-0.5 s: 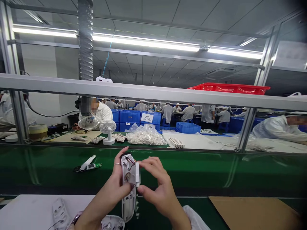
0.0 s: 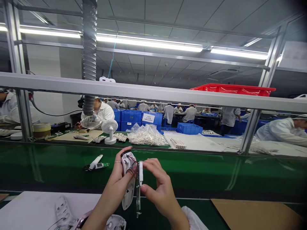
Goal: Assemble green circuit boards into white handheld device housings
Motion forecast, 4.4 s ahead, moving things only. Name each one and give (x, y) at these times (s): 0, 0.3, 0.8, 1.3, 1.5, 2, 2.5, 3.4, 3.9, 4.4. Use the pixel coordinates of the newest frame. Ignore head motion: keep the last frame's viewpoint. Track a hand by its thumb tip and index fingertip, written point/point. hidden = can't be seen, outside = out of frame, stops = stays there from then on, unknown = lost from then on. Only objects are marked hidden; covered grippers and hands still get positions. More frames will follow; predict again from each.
white device housing: (129, 179) (129, 167) (118, 168) (128, 179) (130, 180) (132, 182) (133, 187) (131, 194) (125, 181) (123, 186)
green circuit board with display: (140, 185) (137, 186) (134, 190) (135, 181) (134, 179) (134, 183) (135, 183) (133, 182) (125, 173) (123, 179)
white housing with black tip: (94, 162) (94, 162) (94, 162) (94, 162) (94, 162) (94, 162) (94, 162) (94, 162) (94, 162) (141, 165)
left hand: (137, 163)/(129, 147) (136, 162)/(127, 149) (134, 165)/(117, 155) (134, 171)/(128, 148) (140, 170)/(130, 149) (136, 164)/(128, 147) (132, 163)/(126, 147) (135, 158)/(130, 149) (128, 155)/(120, 142) (120, 161)/(116, 142)
right hand: (141, 187)/(138, 165) (139, 192)/(139, 168) (135, 195)/(136, 172) (138, 182)/(139, 166) (137, 183)/(136, 168) (138, 180)/(135, 166) (135, 185)/(139, 165) (135, 181)/(134, 166) (152, 164)/(152, 159) (140, 173)/(143, 170)

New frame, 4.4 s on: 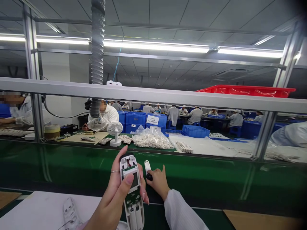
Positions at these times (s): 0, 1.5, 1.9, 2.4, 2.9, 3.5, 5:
white device housing: (132, 194) (139, 200) (139, 201) (140, 199) (140, 198) (135, 195) (131, 184)
green circuit board with display: (131, 186) (139, 195) (139, 195) (140, 191) (140, 191) (133, 183) (131, 176)
white housing with black tip: (148, 171) hidden hidden hidden hidden outside outside
left hand: (128, 166)/(123, 146) (136, 170)/(130, 153) (135, 170)/(128, 152) (140, 167)/(135, 153) (140, 167)/(135, 154) (133, 161)/(135, 164) (136, 160)/(131, 153)
right hand: (146, 178)/(149, 174) (145, 188)/(145, 177) (147, 186)/(144, 177) (146, 183)/(145, 171) (148, 181)/(144, 171) (136, 192)/(135, 197) (133, 183)/(126, 186)

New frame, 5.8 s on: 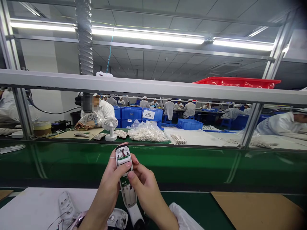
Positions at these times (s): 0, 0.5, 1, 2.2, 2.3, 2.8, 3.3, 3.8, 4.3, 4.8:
white device housing: (126, 176) (126, 174) (131, 174) (134, 176) (134, 176) (135, 176) (128, 185) (134, 189) (135, 190) (137, 188)
green circuit board with display: (125, 171) (128, 176) (140, 177) (140, 178) (140, 178) (140, 179) (132, 176) (134, 183) (135, 183) (136, 181)
left hand: (131, 158)/(126, 145) (134, 165)/(125, 144) (131, 182)/(128, 152) (131, 182)/(135, 151) (131, 183)/(134, 151) (131, 182)/(137, 153) (135, 169)/(126, 145) (134, 163)/(132, 149) (136, 163)/(133, 149) (138, 161)/(136, 152)
right hand: (128, 171)/(122, 165) (127, 176)/(123, 178) (145, 202)/(150, 181) (137, 194)/(143, 187) (136, 192)/(142, 187) (143, 185)/(143, 189) (142, 180)/(146, 154) (132, 185)/(134, 154) (132, 181)/(136, 153) (134, 181)/(137, 152)

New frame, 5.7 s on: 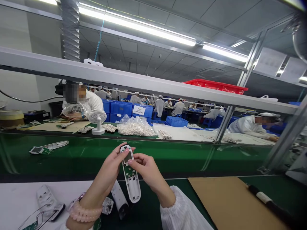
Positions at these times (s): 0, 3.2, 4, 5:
white device housing: (57, 145) (104, 149) (121, 171) (113, 174)
green circuit board with display: (40, 151) (101, 149) (139, 153) (124, 163)
left hand: (129, 147)/(128, 142) (100, 142)/(99, 143) (122, 145)/(120, 139) (123, 151)/(113, 139)
right hand: (129, 161)/(127, 160) (139, 174)/(134, 169) (138, 149)/(134, 145) (125, 163)/(125, 148)

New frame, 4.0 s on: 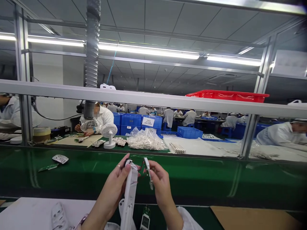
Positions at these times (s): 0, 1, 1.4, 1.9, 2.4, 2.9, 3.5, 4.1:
white device housing: (130, 194) (123, 198) (117, 195) (115, 197) (118, 197) (121, 186) (122, 191) (124, 189)
green circuit board with display: (148, 172) (133, 184) (123, 192) (119, 198) (135, 186) (129, 186) (125, 186) (126, 185)
left hand: (131, 163)/(129, 156) (132, 169)/(122, 155) (119, 163)/(123, 154) (125, 168)/(124, 155) (129, 188)/(123, 154) (126, 169)/(123, 153) (129, 175)/(122, 156) (131, 173)/(125, 156)
right hand: (147, 169)/(143, 163) (134, 185)/(134, 167) (120, 197)/(124, 174) (115, 209)/(121, 180) (134, 183)/(130, 168) (131, 189)/(130, 169) (124, 197)/(129, 175) (127, 190)/(130, 169)

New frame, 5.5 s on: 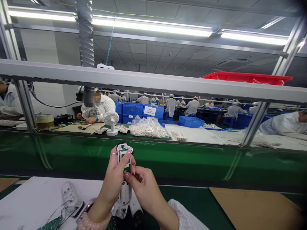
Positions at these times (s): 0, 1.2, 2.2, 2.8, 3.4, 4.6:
white device housing: (125, 176) (175, 191) (176, 193) (169, 180) (159, 177) (237, 198)
green circuit board with display: (126, 166) (170, 174) (171, 174) (169, 163) (168, 168) (229, 185)
left hand: (130, 149)/(130, 151) (184, 196)/(159, 163) (184, 195)/(155, 157) (188, 196)/(161, 166) (171, 194)/(156, 166) outside/(206, 211)
right hand: (123, 172)/(133, 181) (172, 179)/(168, 178) (171, 178)/(168, 180) (176, 174)/(180, 163) (171, 187)/(169, 192) (224, 185)/(228, 192)

